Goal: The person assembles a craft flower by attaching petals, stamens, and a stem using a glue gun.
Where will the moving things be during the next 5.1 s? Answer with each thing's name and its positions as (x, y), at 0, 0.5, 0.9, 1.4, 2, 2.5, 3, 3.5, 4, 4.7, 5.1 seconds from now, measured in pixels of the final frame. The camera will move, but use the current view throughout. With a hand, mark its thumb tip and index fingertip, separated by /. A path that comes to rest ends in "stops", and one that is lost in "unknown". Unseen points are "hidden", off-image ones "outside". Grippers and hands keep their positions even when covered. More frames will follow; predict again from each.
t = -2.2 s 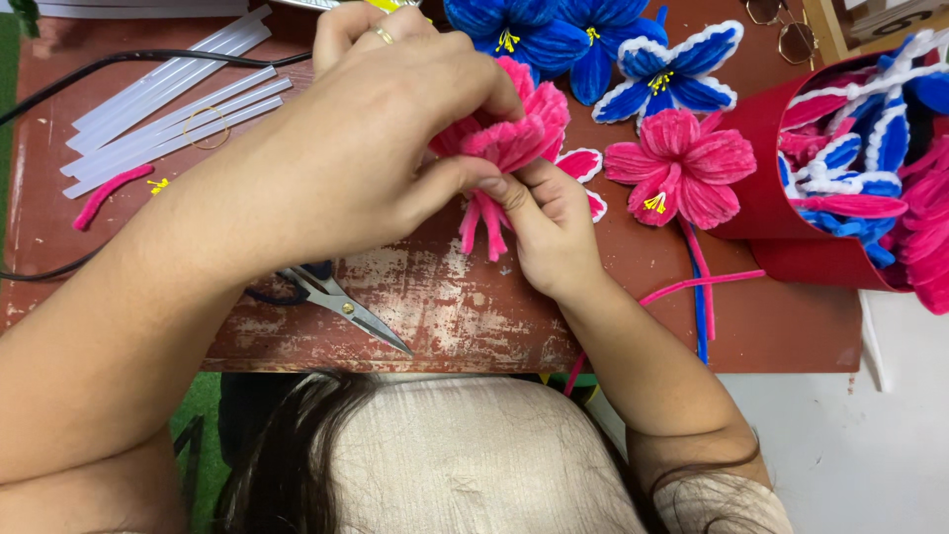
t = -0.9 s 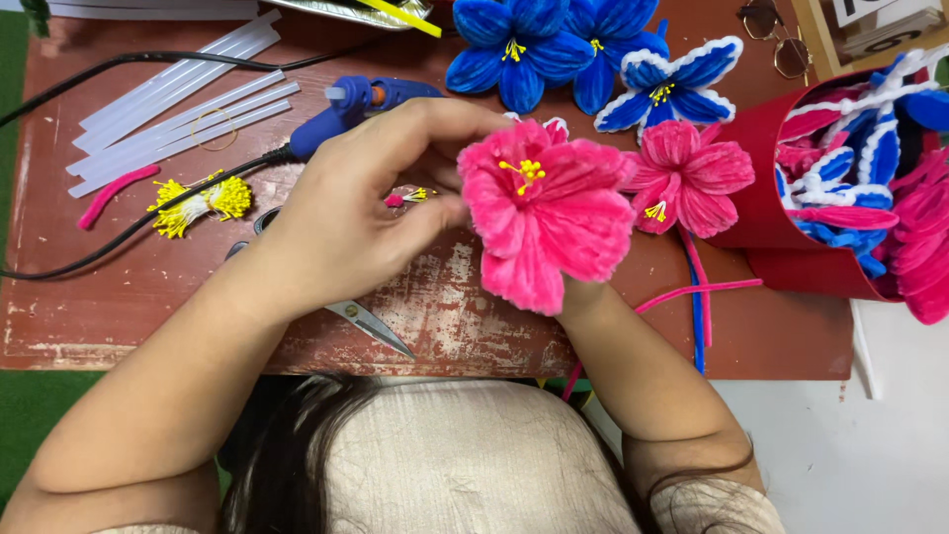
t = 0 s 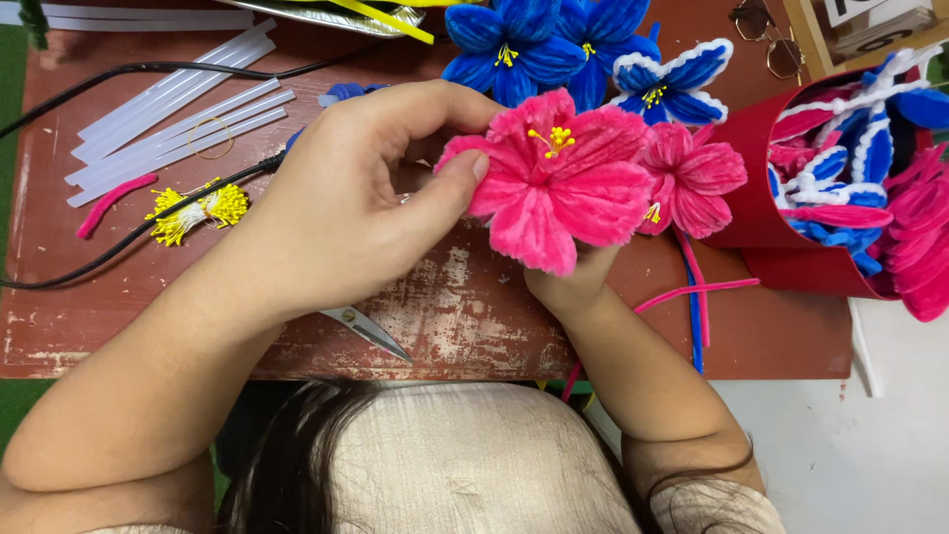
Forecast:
pink pipe-cleaner flower: (546, 178) (556, 168) (561, 167) (607, 212) (610, 225) (595, 259) (582, 235) (572, 209) (586, 215) (600, 135) (602, 128)
left hand: (482, 159)/(523, 137) (477, 162)/(530, 135) (508, 154)/(541, 99) (600, 168)/(558, 171) (660, 205)/(624, 188) (623, 171)/(604, 170) (626, 182)/(628, 142) (594, 131)/(569, 148) (590, 162)/(572, 151) (587, 145)/(573, 126) (589, 141)/(573, 117)
right hand: (542, 214)/(541, 210) (544, 221)/(542, 218) (548, 220)/(544, 217) (549, 207)/(543, 205) (560, 207)/(550, 206) (562, 205)/(550, 205) (566, 199)/(552, 200) (566, 189)/(548, 193) (563, 169)/(534, 176) (562, 164)/(544, 165) (560, 161)/(544, 164)

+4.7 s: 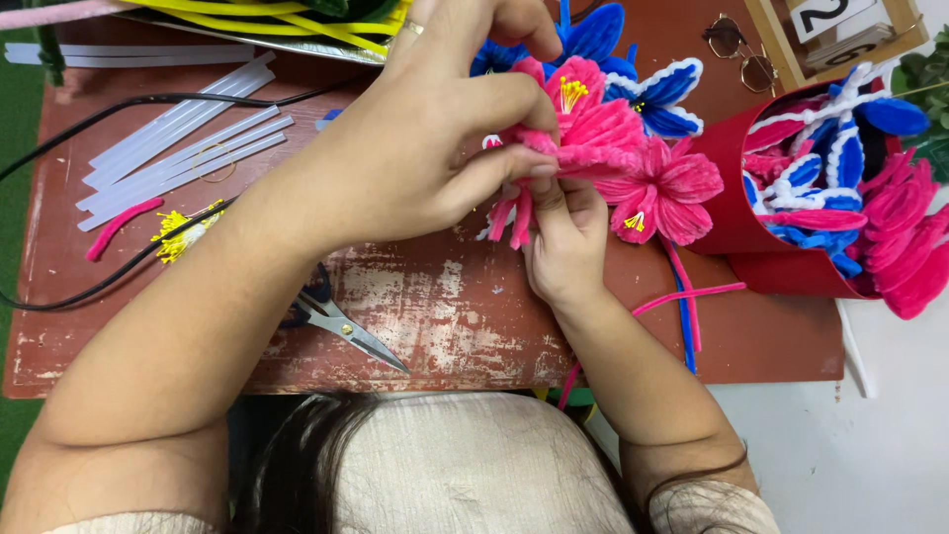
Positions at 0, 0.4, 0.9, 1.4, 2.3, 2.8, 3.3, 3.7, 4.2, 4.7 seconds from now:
pink pipe-cleaner flower: (571, 145) (573, 138) (581, 120) (554, 117) (522, 123) (530, 124) (537, 128) (553, 125) (573, 138) (578, 151)
left hand: (553, 153)/(539, 136) (557, 150)/(540, 128) (591, 211)/(575, 165) (565, 120)/(546, 129) (542, 129)/(561, 92) (510, 153)/(510, 117) (517, 164)/(513, 124) (523, 159)/(522, 135) (525, 171)/(531, 164) (532, 164)/(527, 173)
right hand: (541, 174)/(524, 175) (539, 172)/(525, 174) (534, 178)/(517, 191) (522, 168)/(515, 163) (527, 168)/(501, 164) (522, 171)/(509, 154) (524, 176)/(517, 159) (528, 178)/(528, 154) (518, 187)/(531, 167) (511, 187)/(533, 178)

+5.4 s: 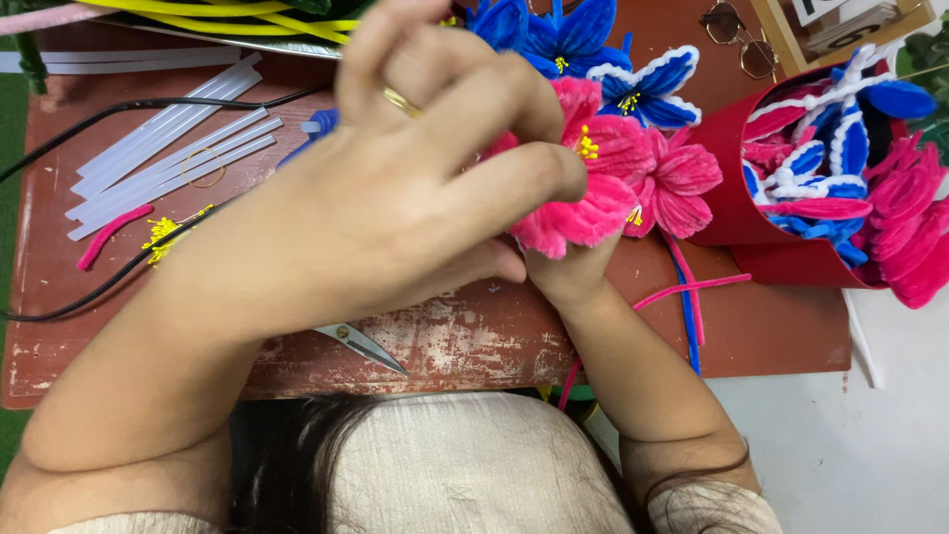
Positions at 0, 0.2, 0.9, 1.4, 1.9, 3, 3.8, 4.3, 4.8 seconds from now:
pink pipe-cleaner flower: (581, 175) (562, 177) (571, 177) (562, 169) (573, 168) (557, 177) (543, 142) (561, 114) (545, 118)
left hand: (541, 226)/(548, 177) (509, 204)/(505, 180) (529, 158)/(483, 203) (496, 278)/(502, 55) (543, 256)/(566, 105) (546, 226)/(518, 66) (414, 101)/(401, 120) (543, 166)/(533, 110) (539, 114)/(520, 121)
right hand: (509, 189)/(527, 180) (511, 190)/(529, 180) (517, 191)/(528, 180) (518, 186)/(526, 175) (516, 180)/(522, 167) (519, 182)/(518, 168) (516, 174)/(511, 161) (517, 173)/(513, 173) (499, 169)/(516, 195)

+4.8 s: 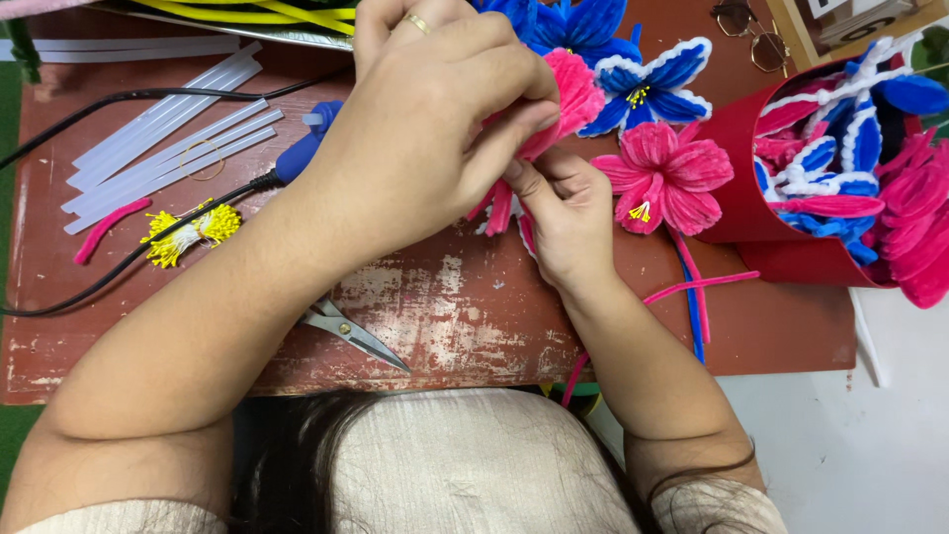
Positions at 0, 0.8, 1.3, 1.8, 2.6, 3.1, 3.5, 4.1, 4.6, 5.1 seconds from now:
pink pipe-cleaner flower: (556, 111) (532, 112) (530, 110) (527, 119) (536, 119) (564, 114) (577, 112) (558, 106) (555, 99) (557, 92)
left hand: (552, 107)/(532, 114) (514, 135)/(512, 103) (494, 144)/(494, 110) (486, 162)/(520, 109) (492, 164)/(523, 122) (523, 138)/(521, 131) (542, 142)/(542, 98) (545, 126)/(524, 114) (544, 127)/(534, 22) (397, 194)/(386, 160)
right hand: (506, 162)/(523, 190) (520, 164)/(514, 171) (521, 160)/(501, 152) (513, 167)/(500, 159) (522, 167)/(516, 154) (523, 179)/(533, 171) (528, 174)/(537, 160) (524, 167)/(528, 155) (534, 152)/(538, 151) (539, 136)/(533, 129)

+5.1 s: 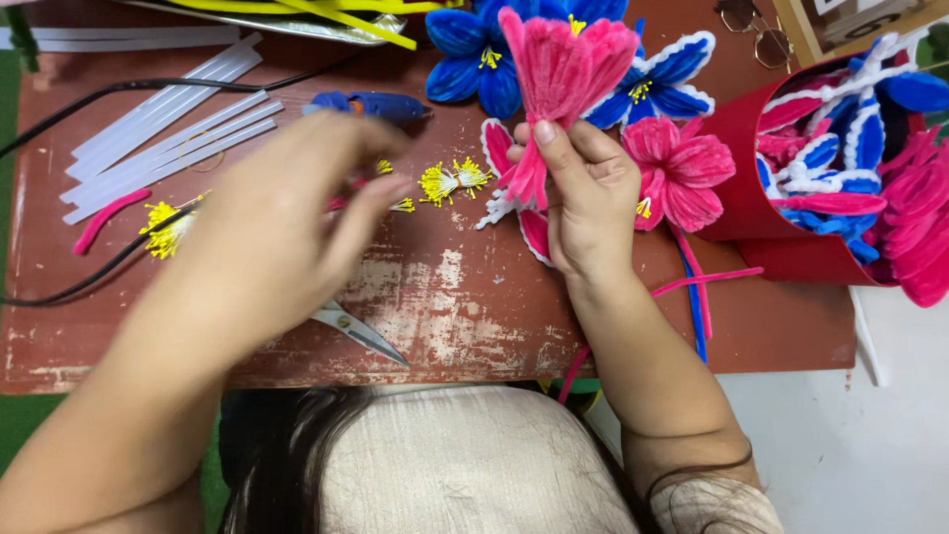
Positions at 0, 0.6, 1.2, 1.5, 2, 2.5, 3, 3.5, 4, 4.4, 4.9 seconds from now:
pink pipe-cleaner flower: (559, 86) (545, 95) (565, 95) (585, 90) (602, 71) (607, 72) stops
blue glue gun: (363, 108) (363, 108) (363, 108) (363, 108) (363, 108) (361, 112) (395, 155) (487, 181) (491, 179) stops
left hand: (399, 186)/(387, 153) (517, 78)/(512, 68) (536, 90)/(545, 62) (551, 99)/(585, 28) (348, 79)/(255, 18) (367, 160)/(338, 101) (416, 193)/(400, 122) (509, 215)/(459, 157) (498, 196)/(454, 158) (486, 186)/(454, 158) (481, 178)/(453, 156)
right hand: (541, 130)/(535, 123) (536, 146)/(521, 137) (543, 149)/(546, 127) (558, 147)/(557, 123) (591, 126)/(584, 110) (593, 124)/(588, 112) (593, 124)/(586, 112) (594, 129)/(578, 116) stops

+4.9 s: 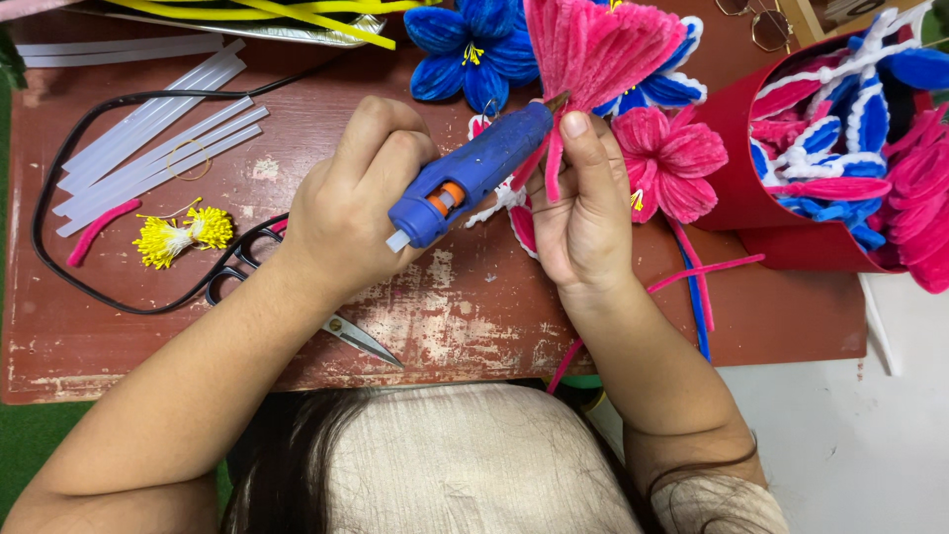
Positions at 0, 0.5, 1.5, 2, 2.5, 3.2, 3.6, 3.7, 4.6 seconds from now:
pink pipe-cleaner flower: (589, 67) (591, 67) (593, 66) (605, 59) (581, 62) (547, 81) (560, 84) (563, 81) (570, 77)
blue glue gun: (469, 172) (471, 172) (473, 170) (309, 116) (296, 134) (227, 144) stops
left hand: (457, 178)/(428, 156) (451, 179)/(427, 159) (468, 186)/(425, 165) (337, 153)/(300, 133) (310, 167)/(289, 139) (379, 138)/(366, 52) (545, 109)/(532, 92) (542, 99)/(522, 94) (543, 82)/(537, 84)
right hand: (572, 121)/(557, 105) (574, 120)/(552, 103) (573, 119)/(560, 109) (585, 112)/(571, 96) (571, 120)/(557, 105) (547, 141)/(535, 117) (540, 152)/(537, 146) (541, 149)/(534, 137) (548, 143)/(529, 112)

